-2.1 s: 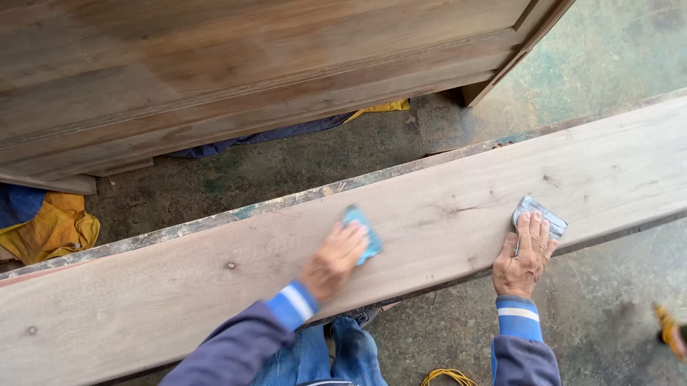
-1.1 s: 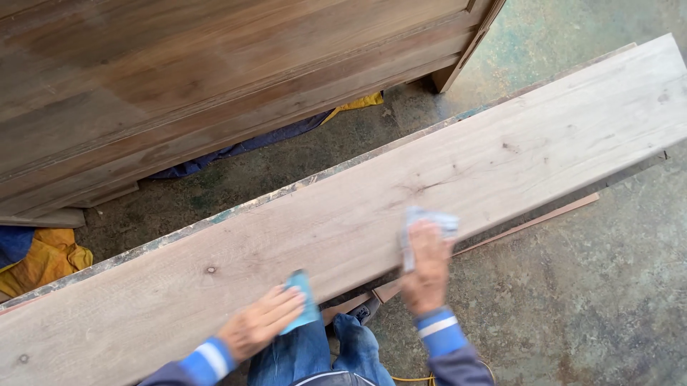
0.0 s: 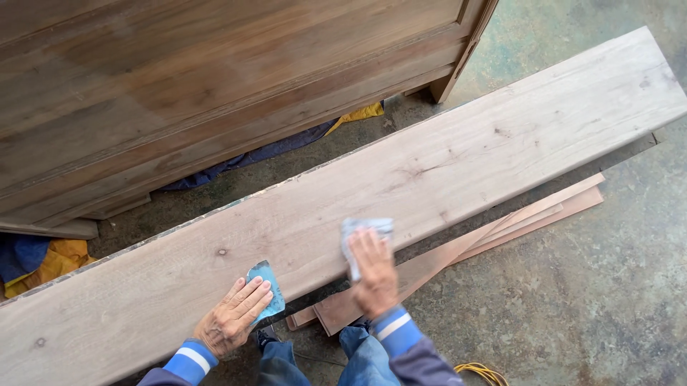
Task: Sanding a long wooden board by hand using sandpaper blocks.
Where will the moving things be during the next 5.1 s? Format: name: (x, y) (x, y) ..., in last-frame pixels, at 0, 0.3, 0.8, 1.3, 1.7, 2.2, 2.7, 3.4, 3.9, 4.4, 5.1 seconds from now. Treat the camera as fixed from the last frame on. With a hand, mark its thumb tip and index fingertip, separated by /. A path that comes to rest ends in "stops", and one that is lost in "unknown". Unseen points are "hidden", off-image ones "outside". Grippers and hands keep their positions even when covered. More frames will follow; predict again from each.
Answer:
blue sanding pad: (264, 291) (379, 261) (368, 289) (332, 269) (464, 262) (224, 326) (269, 281) (195, 259) (283, 234) (369, 196) (301, 239)
grey-white sanding block: (367, 241) (478, 199) (505, 186) (495, 186) (533, 218) (276, 320) (488, 239) (497, 232) (459, 214) (469, 214) (471, 216)
left hand: (257, 313)/(270, 291) (374, 271)/(391, 253) (362, 300)/(376, 284) (325, 282)/(338, 268) (454, 277)/(460, 264) (231, 340)/(232, 321) (271, 293)/(273, 278) (212, 271)/(213, 255) (277, 251)/(292, 234) (364, 216)/(374, 200) (298, 261)/(310, 244)
right hand: (361, 260)/(355, 236) (461, 212)/(464, 194) (480, 199)/(489, 180) (468, 199)/(478, 182) (508, 230)/(517, 212) (283, 352)/(267, 317) (465, 253)/(476, 233) (471, 242)/(486, 224) (430, 228)/(445, 203) (439, 227)/(455, 203) (441, 229)/(460, 204)

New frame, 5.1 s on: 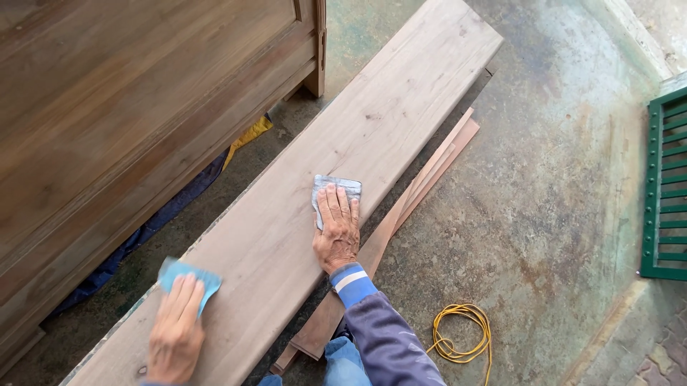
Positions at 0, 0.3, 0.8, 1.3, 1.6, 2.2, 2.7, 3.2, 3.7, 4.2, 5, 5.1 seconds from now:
blue sanding pad: (189, 283) (249, 222) (205, 273) (112, 355) outside outside outside (218, 286) (237, 256) (243, 269) (123, 332) (97, 358)
grey-white sanding block: (336, 196) (335, 197) (341, 198) (339, 210) (136, 343) (117, 385) (145, 373) (296, 237) (292, 232) (300, 230) (289, 206) (266, 217)
left hand: (195, 305)/(199, 284) (252, 240)/(258, 220) (218, 286)/(216, 270) (117, 378)/(120, 351) outside outside outside (214, 307)/(216, 287) (238, 271)/(238, 256) (244, 288)/(246, 270) (133, 354)/(121, 336) (101, 383)/(91, 360)
right hand: (318, 217)/(322, 190) (317, 218)/(320, 193) (323, 218)/(326, 192) (321, 229)/(326, 205) (149, 363)/(119, 340) outside outside/(119, 376) (282, 257)/(286, 235) (278, 253)/(284, 230) (287, 253)/(292, 229) (277, 225)/(281, 208) (257, 243)/(256, 224)

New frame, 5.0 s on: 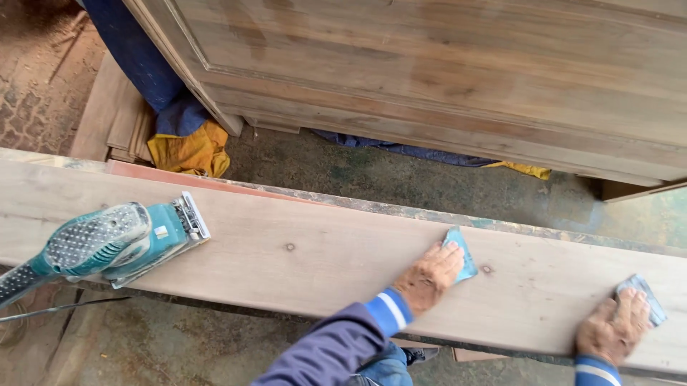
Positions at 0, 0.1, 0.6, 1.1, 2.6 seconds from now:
blue sanding pad: (458, 255) (425, 250) (448, 255) (516, 278) (589, 371)
grey-white sanding block: (640, 300) (631, 293) outside outside outside
left hand: (447, 274)/(455, 256) (409, 267)/(423, 248) (431, 265)/(457, 257) (497, 290)/(526, 280) (585, 379)/(601, 382)
right hand: (602, 299)/(618, 290) (585, 298)/(603, 285) outside outside outside

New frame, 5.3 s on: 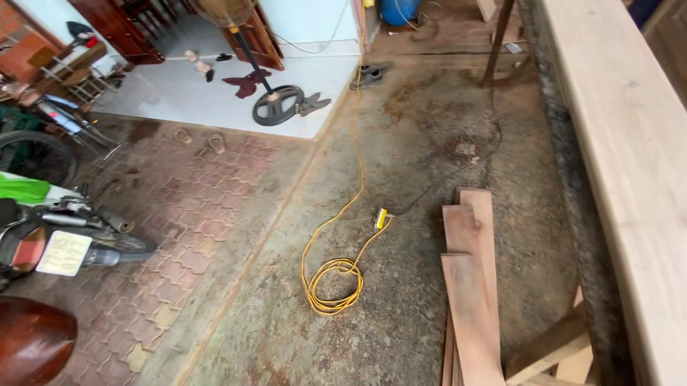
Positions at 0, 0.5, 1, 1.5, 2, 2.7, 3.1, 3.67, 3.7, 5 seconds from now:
blue sanding pad: hidden hidden outside (504, 301) (517, 379) (504, 315) (515, 381) (505, 382) outside outside
grey-white sanding block: hidden hidden outside outside (636, 381) (632, 383) (633, 368) (637, 363) (640, 366) (650, 385)

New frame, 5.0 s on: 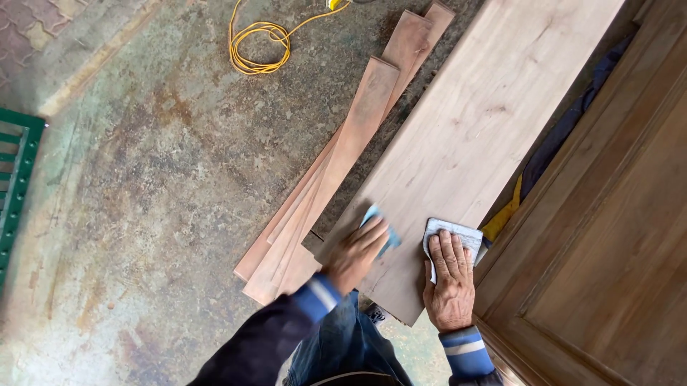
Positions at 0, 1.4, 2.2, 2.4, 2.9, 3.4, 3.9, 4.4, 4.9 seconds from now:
blue sanding pad: (379, 229) (431, 221) (414, 307) (453, 208) (369, 202) (433, 237) (417, 252) (413, 246) (384, 249)
grey-white sanding block: (452, 244) (478, 320) (497, 333) (535, 244) (477, 186) (503, 181) (527, 141) (520, 133) (526, 129)
left hand: (374, 245)/(386, 234) (417, 237)/(436, 228) (405, 312)/(424, 304) (438, 224)/(462, 215) (360, 226)/(375, 202) (425, 254)/(438, 237) (414, 271)/(420, 252) (417, 265)/(420, 245) (386, 265)/(392, 243)
right hand: (428, 261)/(433, 235) (474, 349)/(483, 322) (494, 360)/(501, 336) (519, 270)/(529, 243) (463, 202)/(461, 180) (485, 199)/(488, 178) (507, 165)/(508, 143) (502, 157)/(501, 138) (510, 155)/(509, 136)

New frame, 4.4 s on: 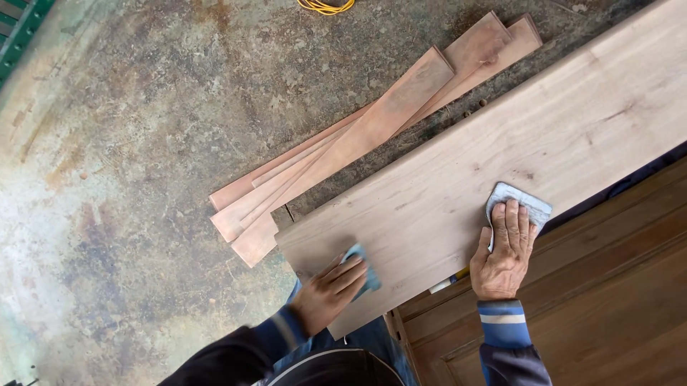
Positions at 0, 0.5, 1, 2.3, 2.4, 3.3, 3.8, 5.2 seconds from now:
blue sanding pad: (360, 270) (330, 262) (338, 211) (322, 226) (361, 205) (254, 267) (251, 264) (459, 261)
grey-white sanding block: (517, 210) (526, 210) (531, 207) (531, 205) (527, 209) (326, 247) (315, 301) (531, 204)
left hand: (355, 289)/(366, 273) (326, 277)/(340, 260) (331, 230)/(342, 218) (318, 247)/(328, 228) (356, 229)/(363, 210) (243, 289)/(257, 274) (237, 285)/(255, 270) (440, 293)/(454, 272)
right hand: (487, 225)/(498, 205) (496, 227)/(506, 207) (499, 226)/(510, 204) (501, 223)/(512, 203) (498, 226)/(507, 205) (304, 272)/(310, 243) (299, 324)/(307, 297) (512, 225)/(514, 200)

